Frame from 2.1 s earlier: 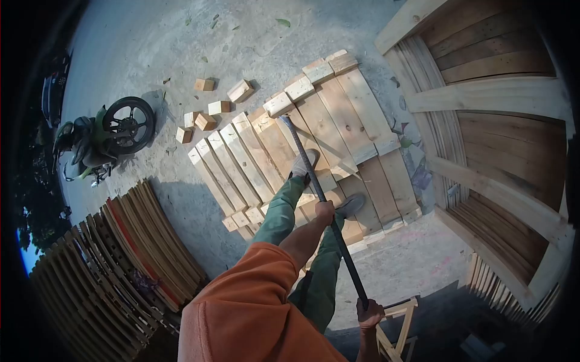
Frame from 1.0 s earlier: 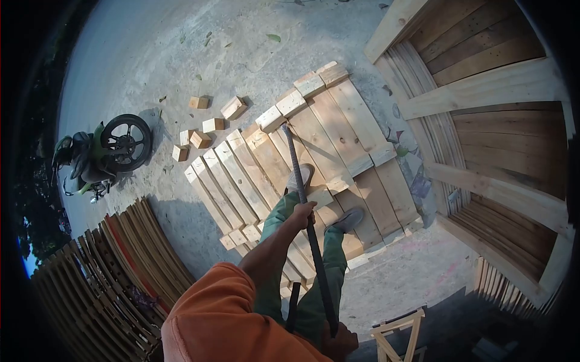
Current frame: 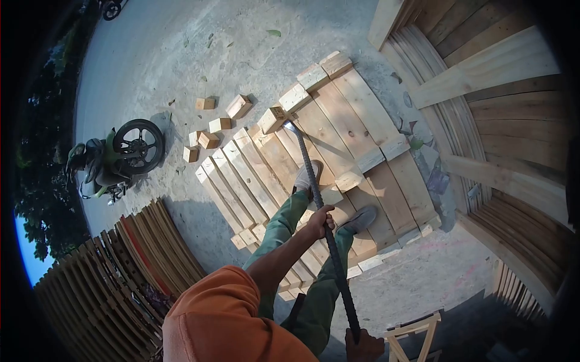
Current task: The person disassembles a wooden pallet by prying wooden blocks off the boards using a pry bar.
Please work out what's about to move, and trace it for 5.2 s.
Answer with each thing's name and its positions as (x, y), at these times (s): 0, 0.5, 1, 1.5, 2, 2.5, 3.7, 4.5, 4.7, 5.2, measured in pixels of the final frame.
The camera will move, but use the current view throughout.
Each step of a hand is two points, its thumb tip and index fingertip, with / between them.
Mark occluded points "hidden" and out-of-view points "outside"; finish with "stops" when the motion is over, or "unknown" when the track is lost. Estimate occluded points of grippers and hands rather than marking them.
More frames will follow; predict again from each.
metal pry bar: (324, 217) (318, 210) (332, 203) (296, 232) outside hidden (84, 338) outside outside outside
wooden block: (271, 119) (269, 116) (268, 106) (260, 82) stops
left hand: (332, 206)/(331, 209) (328, 203)/(327, 208) (346, 206)/(345, 210) (321, 221)/(317, 229) unknown
right hand: (348, 333)/(359, 338) (354, 326)/(365, 330) (380, 286)/(386, 290) outside outside unknown

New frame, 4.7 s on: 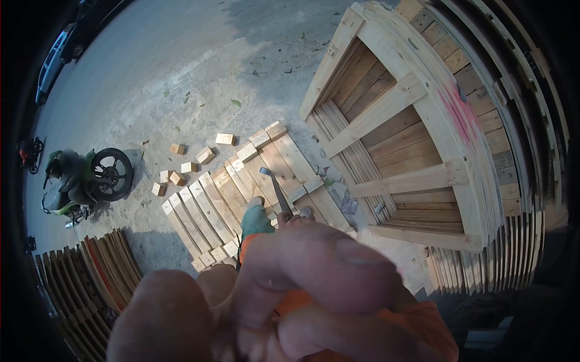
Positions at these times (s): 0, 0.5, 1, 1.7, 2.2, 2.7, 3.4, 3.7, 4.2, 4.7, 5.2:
metal pry bar: (283, 204) (283, 211) (269, 200) (246, 181) (214, 154) (236, 156) (256, 160) (249, 146) (246, 142) (284, 160) (310, 196)
left hand: (342, 339)/(338, 311) (379, 333)/(384, 286) (209, 134)/(209, 72) (133, 94)/(147, 68) (62, 147)/(79, 136) (98, 151)/(134, 131) (278, 120)/(323, 112) (255, 87)/(293, 86) (270, 44)/(290, 48) (277, 151)/(280, 159) (314, 200)/(314, 203)
right hand: (292, 225)/(294, 213) (279, 237)/(284, 224) (257, 212)/(255, 199) (209, 179)/(209, 163) (210, 178)/(218, 160) (242, 173)/(243, 160) (259, 175)/(256, 163) (256, 164)/(254, 151) (254, 161)/(256, 145) (297, 171)/(308, 157) (349, 230)/(356, 223)

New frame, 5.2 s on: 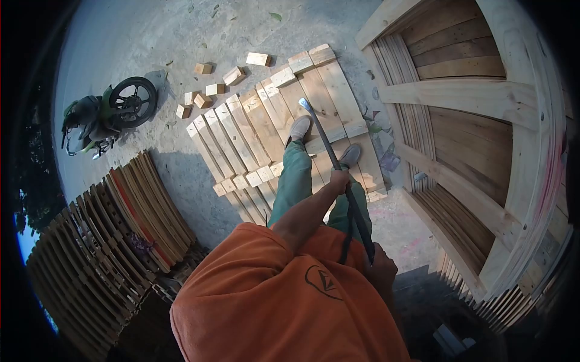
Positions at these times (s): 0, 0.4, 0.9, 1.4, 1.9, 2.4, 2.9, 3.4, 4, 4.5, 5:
metal pry bar: (341, 176) (325, 150) (336, 164) (325, 155) (328, 160) (347, 149) (326, 159) (318, 149) (325, 151) (332, 147) (323, 153)
left hand: (347, 171)/(346, 174) (331, 156)/(330, 160) (332, 97)/(339, 107) outside (335, 160)/(319, 148) (357, 154)/(353, 160) (333, 160)/(334, 168) (329, 154)/(329, 161) (333, 158)/(330, 160) (341, 148)/(339, 155) (332, 159)/(324, 163)
right hand: (364, 253)/(376, 245) (352, 227)/(360, 228) (360, 223)/(369, 225) (361, 223)/(370, 228) (354, 225)/(365, 230) (390, 212)/(398, 220) (351, 230)/(360, 235) (339, 228)/(350, 238) (354, 230)/(362, 237) (369, 220)/(377, 226) (349, 236)/(358, 243)

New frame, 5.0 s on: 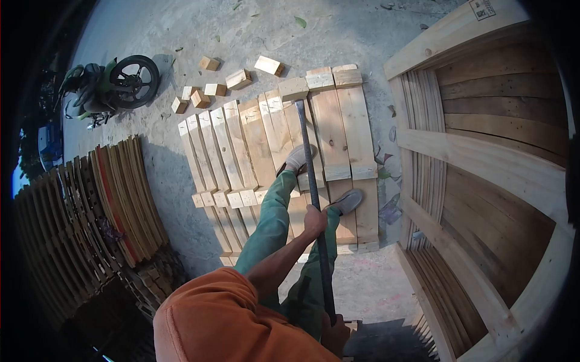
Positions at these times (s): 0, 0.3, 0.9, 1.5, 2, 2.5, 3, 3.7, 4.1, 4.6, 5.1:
metal pry bar: (315, 203) (321, 198) (319, 204) (313, 186) (310, 179) (326, 204) (339, 169) (337, 176) (333, 179) (342, 188) (346, 176)
wooden block: (293, 89) (292, 88) (291, 85) (287, 78) (283, 66) (307, 50) stops
wooden block: (320, 80) (320, 80) (320, 80) (320, 80) (320, 80) (320, 80) (320, 80) (320, 80) (320, 80) (325, 72) (326, 69)
left hand: (325, 209)/(315, 211) (328, 210)/(320, 210) (329, 206)/(327, 212) (327, 192)/(323, 196) (322, 181)/(320, 184) (339, 206)/(335, 211) (349, 170)/(345, 178) (346, 177)/(344, 188) (343, 179)/(340, 189) (349, 192)/(349, 202) (356, 176)/(351, 184)
right hand: (323, 315)/(332, 322) (333, 295)/(338, 303) (322, 321)/(332, 321) (322, 314)/(331, 319) (321, 305)/(333, 314) (320, 344)/(330, 343) (335, 322)/(346, 326) (341, 311)/(349, 318) (329, 316)/(340, 325) (356, 303)/(362, 310) (342, 323)/(350, 335)

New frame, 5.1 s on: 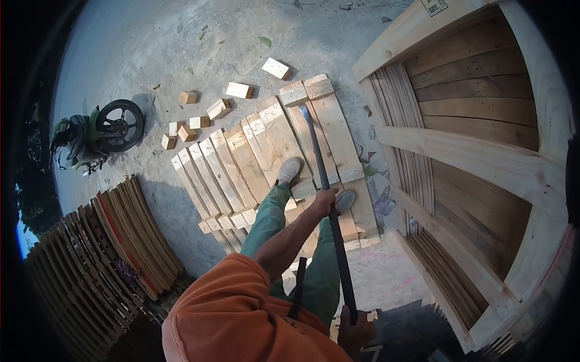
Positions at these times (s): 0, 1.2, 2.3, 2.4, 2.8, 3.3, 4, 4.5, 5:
metal pry bar: (327, 193) (334, 192) (329, 198) (323, 195) (338, 185) (346, 200) (361, 183) (356, 170) (368, 174)
wooden block: (294, 96) (292, 100) (291, 96) (295, 96) (279, 92) (266, 84) stops
left hand: (338, 187)/(335, 195) (346, 193)/(344, 199) (338, 200)/(336, 204) (332, 195)/(329, 200) (337, 157)/(340, 162) (357, 206)/(354, 210) (372, 185)/(370, 193) (364, 171)/(364, 181) (372, 165)/(373, 176)
right hand: (344, 314)/(352, 323) (354, 270)/(359, 275) (346, 292)/(356, 297) (337, 295)/(348, 302) (368, 264)/(374, 267) (374, 318)/(383, 321) (396, 290)/(405, 296) (391, 293)/(402, 301) (411, 284)/(422, 295)

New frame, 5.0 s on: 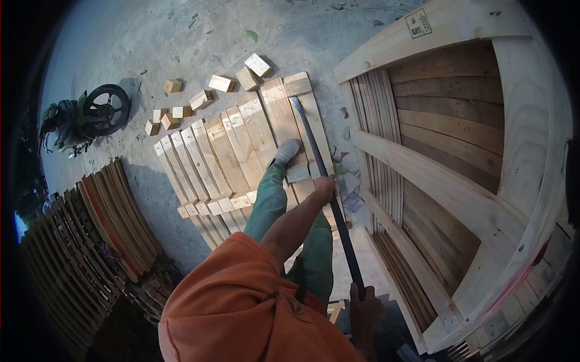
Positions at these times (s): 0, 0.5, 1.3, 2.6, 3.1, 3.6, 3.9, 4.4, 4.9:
metal pry bar: (327, 184) (341, 186) (330, 190) (327, 199) (334, 186) (320, 187) (327, 182) (314, 206) (267, 205)
wooden block: (297, 86) (297, 86) (297, 86) (308, 96) (301, 88) (309, 95) (308, 83) (325, 72) (325, 72)
left hand: (335, 173)/(335, 183) (345, 175)/(347, 185) (337, 191)/(335, 198) (333, 201)/(332, 206) (342, 193)/(340, 198) (327, 188)/(325, 195) (337, 186)/(332, 189) (323, 210)/(319, 216) (302, 196)/(303, 190)
right hand: (354, 288)/(363, 298) (375, 286)/(385, 294) (341, 289)/(348, 297) (339, 302)/(346, 302) (359, 262)/(364, 267) (331, 278)/(337, 284) (343, 255)/(348, 258) (318, 306)/(328, 305) (305, 332)/(321, 325)

